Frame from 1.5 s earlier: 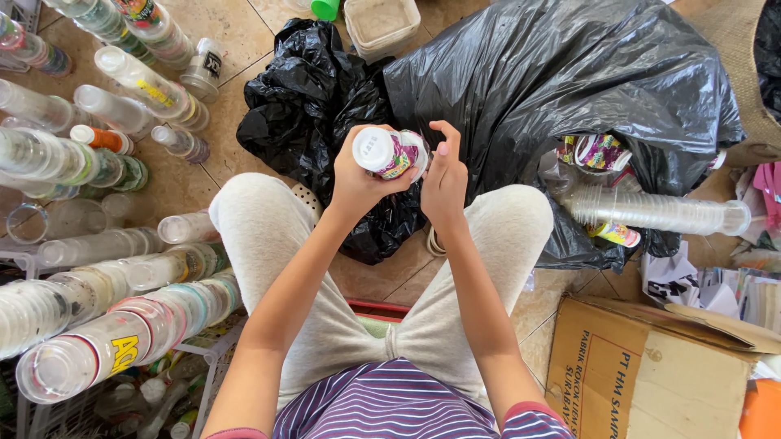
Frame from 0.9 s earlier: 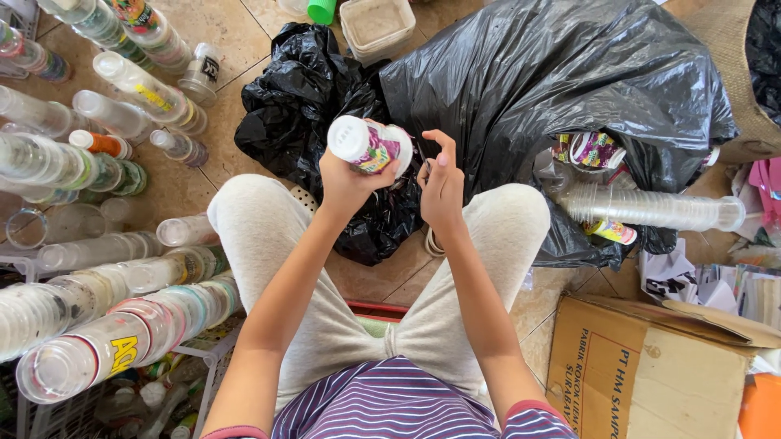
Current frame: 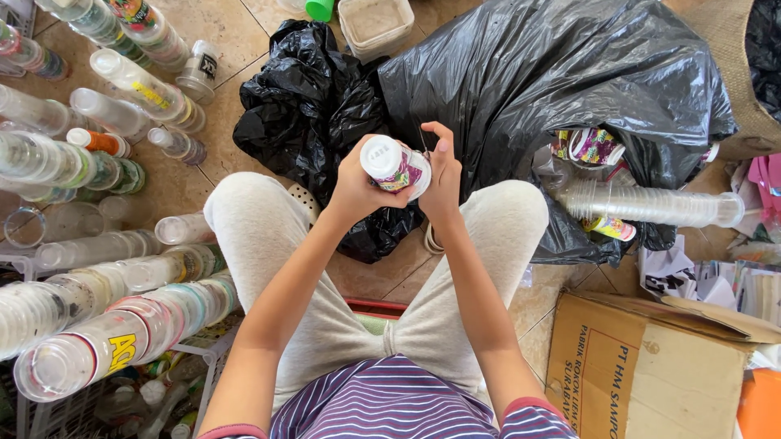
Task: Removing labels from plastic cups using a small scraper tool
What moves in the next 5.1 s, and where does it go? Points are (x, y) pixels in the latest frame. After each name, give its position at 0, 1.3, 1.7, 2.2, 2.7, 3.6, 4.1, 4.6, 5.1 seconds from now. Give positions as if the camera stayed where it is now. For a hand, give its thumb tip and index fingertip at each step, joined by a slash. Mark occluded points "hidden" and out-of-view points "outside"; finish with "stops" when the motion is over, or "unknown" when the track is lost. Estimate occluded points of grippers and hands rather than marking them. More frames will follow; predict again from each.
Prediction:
white plastic cup with purple label: (394, 165) (368, 150) (373, 153) (382, 158) (384, 159) (387, 165) (381, 159) (378, 153) (373, 143)
small red-handled scraper blade: (426, 146) (407, 157) (409, 165) (413, 164) (410, 166) (415, 171) (415, 175) (419, 169) (413, 168)
left hand: (414, 185)/(398, 153) (397, 164)/(357, 126) (394, 166)/(361, 134) (401, 171)/(376, 137) (401, 172)/(374, 135) (405, 182)/(387, 144) (397, 173)/(380, 141) (392, 171)/(364, 117) (409, 174)/(353, 116)
right hand: (449, 145)/(423, 127) (426, 162)/(404, 144) (428, 152)/(402, 181) (436, 147)/(417, 186) (432, 150)/(418, 191) (435, 148)/(420, 192) (434, 153)/(403, 182) (446, 146)/(412, 189) (408, 164)/(402, 165)

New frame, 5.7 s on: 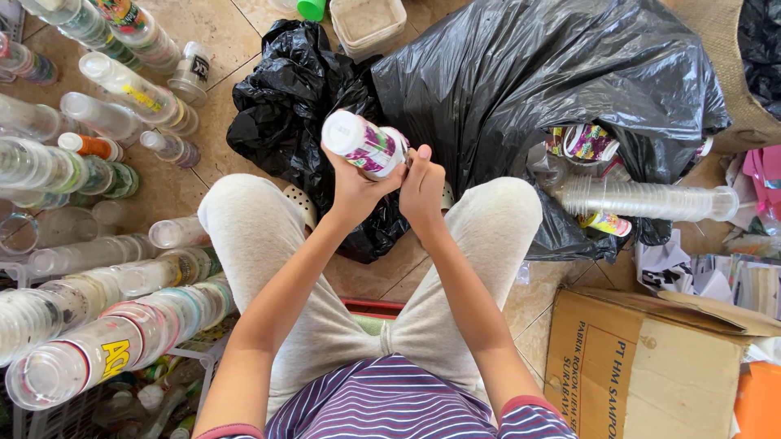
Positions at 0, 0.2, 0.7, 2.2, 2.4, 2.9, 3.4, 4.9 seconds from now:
white plastic cup with purple label: (365, 144) (361, 143) (373, 151) (370, 145) (365, 145) (377, 158) (368, 144) (365, 146)
left hand: (402, 171)/(344, 129) (397, 175)/(347, 131) (410, 179)/(348, 129) (401, 174)/(343, 116) (398, 175)/(345, 116) (404, 195)/(359, 110) (404, 181)/(342, 111) (408, 194)/(319, 113)
right hand: (424, 149)/(406, 186) (417, 152)/(410, 185) (433, 141)/(415, 178) (422, 142)/(392, 153) (422, 149)/(388, 168) (412, 154)/(405, 167) (411, 161)/(395, 167) (403, 167)/(403, 162)

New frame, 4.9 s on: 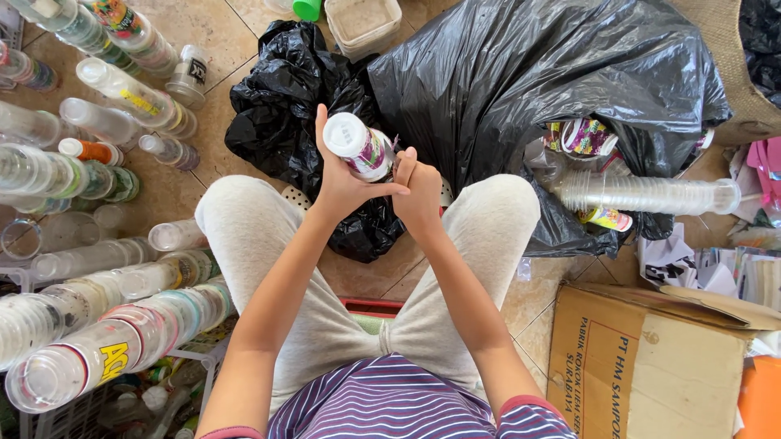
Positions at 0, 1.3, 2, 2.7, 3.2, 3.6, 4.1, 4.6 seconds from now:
white plastic cup with purple label: (360, 146) (363, 155) (353, 158) (363, 159) (373, 160) (377, 150) (365, 145) (388, 164)
small red-handled scraper blade: (395, 155) (397, 165) (404, 190) (405, 183) (406, 175) (408, 168) (428, 168) (428, 149)
left hand: (404, 193)/(313, 114) (397, 187)/(327, 106) (390, 195)/(318, 104) (396, 186)/(361, 138) (400, 173)/(366, 142) (401, 168)/(368, 135) (403, 179)/(375, 131) (419, 206)/(392, 146)
right hand: (399, 166)/(399, 161) (404, 162)/(396, 176) (419, 153)/(387, 200) (425, 174)/(383, 173) (430, 161)/(404, 192) (434, 151)/(407, 188) (457, 150)/(422, 183) (447, 146)/(423, 174)

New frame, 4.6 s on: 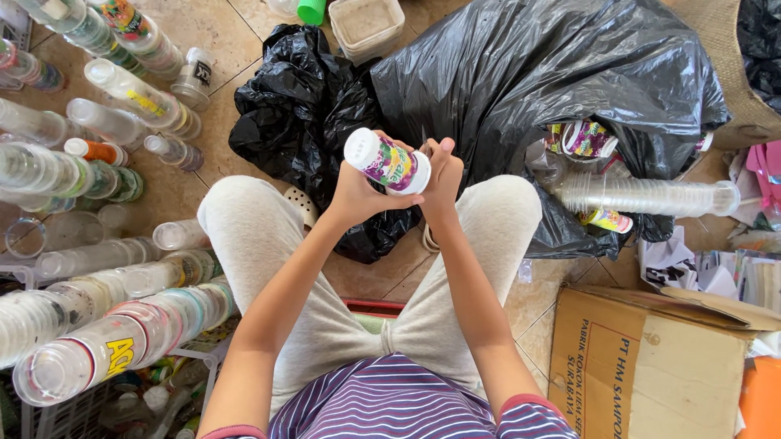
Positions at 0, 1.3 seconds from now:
white plastic cup with purple label: (388, 161) (346, 141)
left hand: (419, 202)/(392, 142) (381, 148)/(345, 118)
right hand: (447, 142)/(424, 171) (414, 153)/(401, 162)

